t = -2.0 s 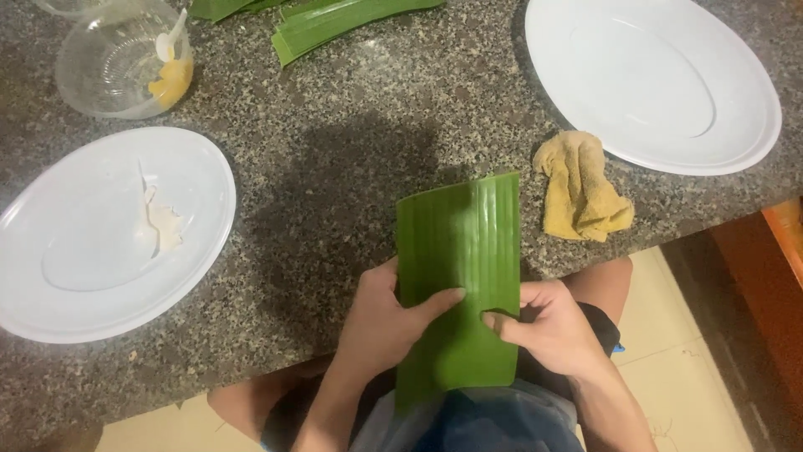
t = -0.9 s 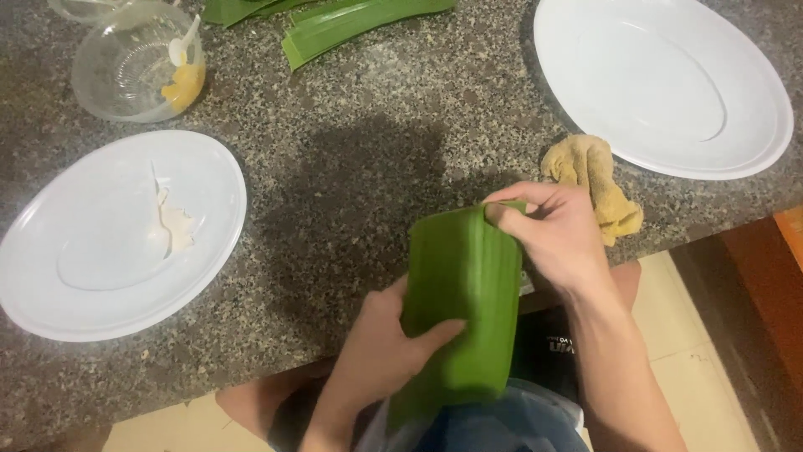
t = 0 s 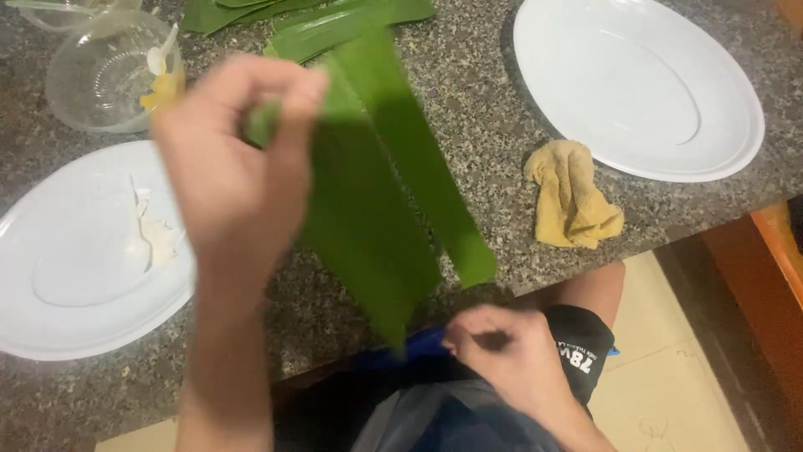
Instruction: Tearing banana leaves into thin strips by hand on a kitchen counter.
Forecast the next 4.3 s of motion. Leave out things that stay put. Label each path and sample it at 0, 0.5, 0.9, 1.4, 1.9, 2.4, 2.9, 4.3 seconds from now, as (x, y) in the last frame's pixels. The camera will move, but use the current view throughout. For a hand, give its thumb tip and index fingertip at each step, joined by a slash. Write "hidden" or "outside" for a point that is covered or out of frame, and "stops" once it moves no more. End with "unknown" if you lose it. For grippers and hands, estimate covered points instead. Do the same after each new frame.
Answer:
banana leaf piece: (358, 207) (397, 348) (407, 392) (299, 305) (320, 210) (340, 210) (371, 258) (420, 292)
narrow banana leaf strip: (424, 157) (441, 205) (504, 328) (516, 196) outside outside outside outside
left hand: (318, 74)/(328, 91) (434, 249)/(448, 243) (478, 329)/(471, 327) (352, 199)/(349, 212) (346, 131)/(337, 167) (354, 148)/(352, 169) (384, 174)/(377, 161) (419, 225)/(414, 235)
right hand: (454, 329)/(444, 339) (523, 293)/(519, 224) (493, 336)/(482, 322) (510, 234)/(521, 252) outside outside (429, 154)/(419, 163) (439, 220)/(464, 248)

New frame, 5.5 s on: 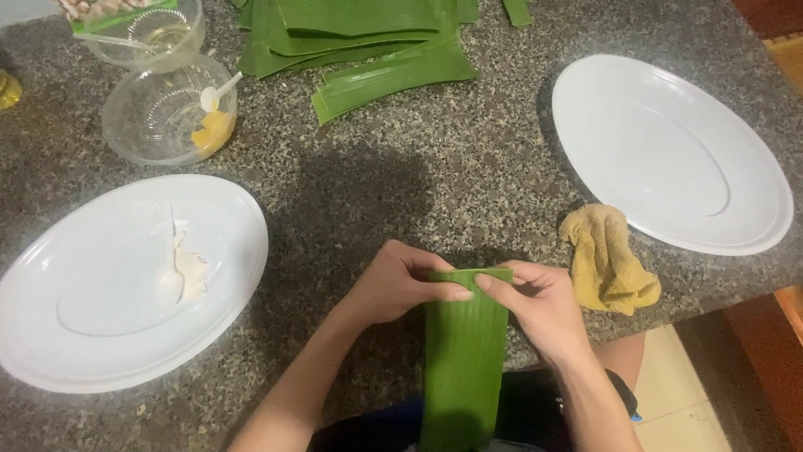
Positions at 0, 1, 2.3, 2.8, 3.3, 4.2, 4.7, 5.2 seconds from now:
banana leaf piece: (465, 362) (462, 364) (417, 334) (358, 278) (409, 396) (380, 298) (382, 285) (375, 272)
banana leaf strip: hidden hidden (449, 312) (472, 332) (497, 354) (556, 329) (490, 136) (390, 84)
left hand: (468, 296)/(464, 285) (465, 297)/(459, 290) (411, 231)/(419, 259) (305, 197)/(317, 197) (472, 273)/(474, 282) (338, 181)/(357, 185) (359, 167)/(377, 185) (362, 167)/(387, 176)
right hand: (479, 280)/(476, 284) (469, 277)/(467, 276) (437, 304)/(438, 300) (510, 381)/(514, 372) (478, 310)/(467, 321) (563, 278)/(534, 281) (474, 50)/(495, 43) (336, 105)/(357, 80)

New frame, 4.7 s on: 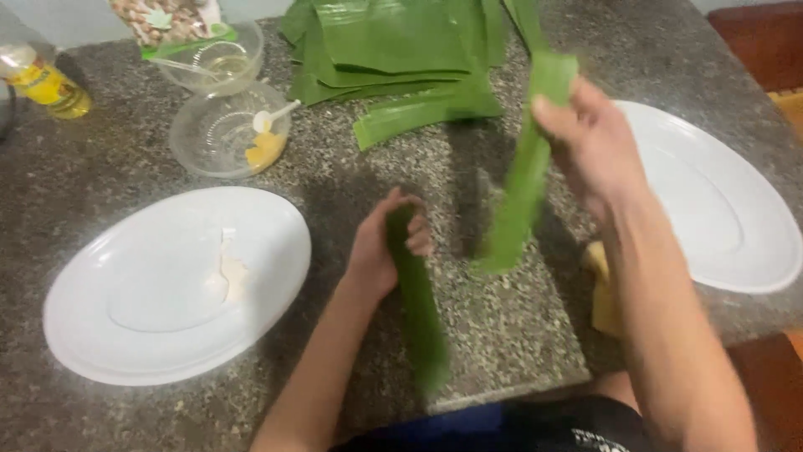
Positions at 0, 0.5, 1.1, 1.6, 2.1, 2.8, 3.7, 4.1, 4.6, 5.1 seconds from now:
banana leaf piece: (418, 299) (416, 292) (416, 287) (485, 236) (457, 195) (447, 185) (433, 172) (434, 176) (426, 174) (431, 113)
narrow banana leaf strip: (527, 21) (527, 21) (527, 21) (527, 21) (529, 21) outside (502, 196) (524, 55) (533, 51) (533, 51)
banana leaf strip: (527, 169) (428, 118) (430, 112) (430, 112) (430, 112) (430, 112) (430, 112) (430, 112) (430, 112) hidden
left hand: (403, 190)/(419, 207) (404, 190)/(427, 200) (376, 190)/(397, 167) (445, 211)/(442, 206) (407, 191)/(406, 191) (399, 185)/(396, 182) (390, 190)/(392, 179) (386, 182)/(392, 178) (377, 177)/(397, 180) (406, 182)/(419, 182)
right hand: (524, 98)/(536, 91) (379, 134)/(399, 112) (418, 212)/(429, 230) (479, 231)/(473, 240) (528, 57)/(560, 65) (577, 38)/(569, 49) (441, 207)/(438, 211) (544, 78)/(545, 75) (473, 136)/(452, 134) (447, 103)/(458, 99)

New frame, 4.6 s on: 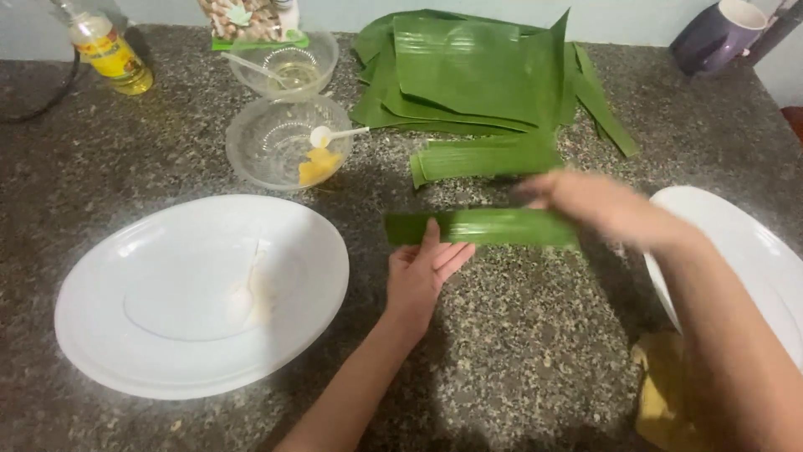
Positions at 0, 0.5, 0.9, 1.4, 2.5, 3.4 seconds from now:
banana leaf piece: (483, 227) (493, 161) (485, 163) stops
wide banana leaf sheet: (467, 65) (467, 65) (467, 65) (474, 66) outside outside
left hand: (436, 224)/(452, 228) (466, 236)/(477, 235) (460, 239)/(472, 236) (446, 232)/(458, 272) (527, 442)/outside outside
right hand: (549, 204)/(520, 193) (515, 156)/(526, 154) (437, 170)/(434, 134) (452, 28)/(458, 40) (558, 449)/(537, 445) outside/(556, 446)

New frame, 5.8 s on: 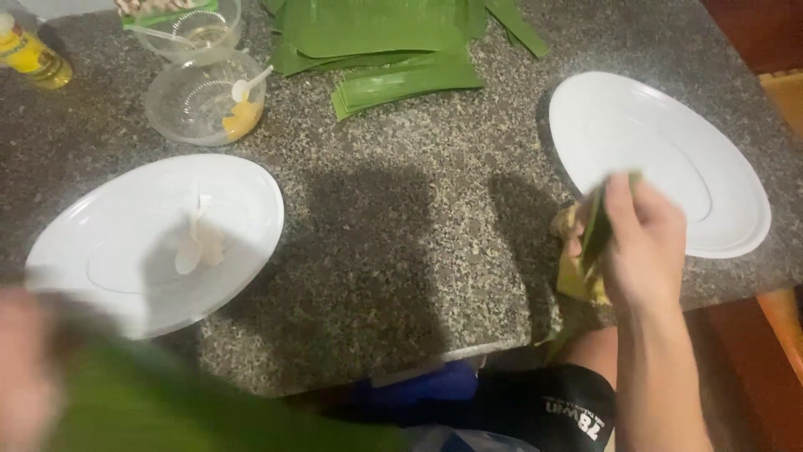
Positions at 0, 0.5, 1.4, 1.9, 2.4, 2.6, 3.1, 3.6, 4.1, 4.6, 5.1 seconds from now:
wide banana leaf sheet: (188, 402) (413, 328) (415, 365) (470, 372) (436, 362) (431, 370) (417, 380) (419, 382) (420, 386) (434, 370) (341, 292)
banana leaf strip: (597, 232) (443, 68) (413, 72) stops
left hand: (119, 306)/(109, 286) (316, 294)/(316, 292) (366, 314)/(369, 299) (427, 314)/(428, 317) (429, 296)/(427, 294) (419, 301)/(419, 308) (410, 319)/(413, 323) (413, 320)/(414, 321) (415, 321)/(418, 320) (420, 312)/(423, 308) (300, 242)/(287, 236)
right hand: (608, 166)/(583, 213) (346, 84)/(389, 84) (416, 321)/(456, 327) (503, 332)/(524, 358) (480, 342)/(480, 357) (477, 325)/(461, 316) (468, 300)/(461, 311) (464, 297)/(456, 299) (464, 298)/(458, 297) (467, 304)/(460, 298) (464, 370)/(472, 370)

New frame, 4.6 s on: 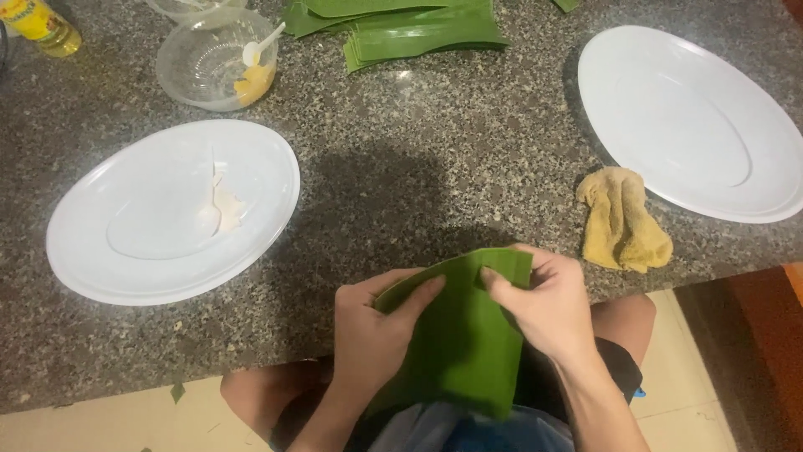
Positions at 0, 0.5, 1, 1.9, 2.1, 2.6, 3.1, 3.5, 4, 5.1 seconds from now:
wide banana leaf sheet: (452, 339) (356, 260) (329, 322) (302, 341) (307, 337) (386, 336) (456, 349) (463, 367) (459, 373) (475, 334)
banana leaf strip: hidden (494, 324) (474, 285) (426, 28) (422, 36) stops
left hand: (438, 280)/(440, 276) (314, 204)/(300, 200) (290, 251)/(277, 224) (308, 275)/(308, 288) (309, 281)/(313, 291) (366, 264)/(375, 275) (447, 277)/(449, 289) (459, 294)/(465, 296) (464, 303)/(470, 304) (464, 278)/(469, 282)
right hand: (485, 274)/(477, 268) (481, 341)/(489, 341) (563, 296)/(550, 292) outside/(489, 15) (494, 14)/(479, 31) (415, 167)/(407, 186) (477, 283)/(466, 287) (479, 287)/(478, 307) (478, 293)/(475, 303) (481, 289)/(476, 276)

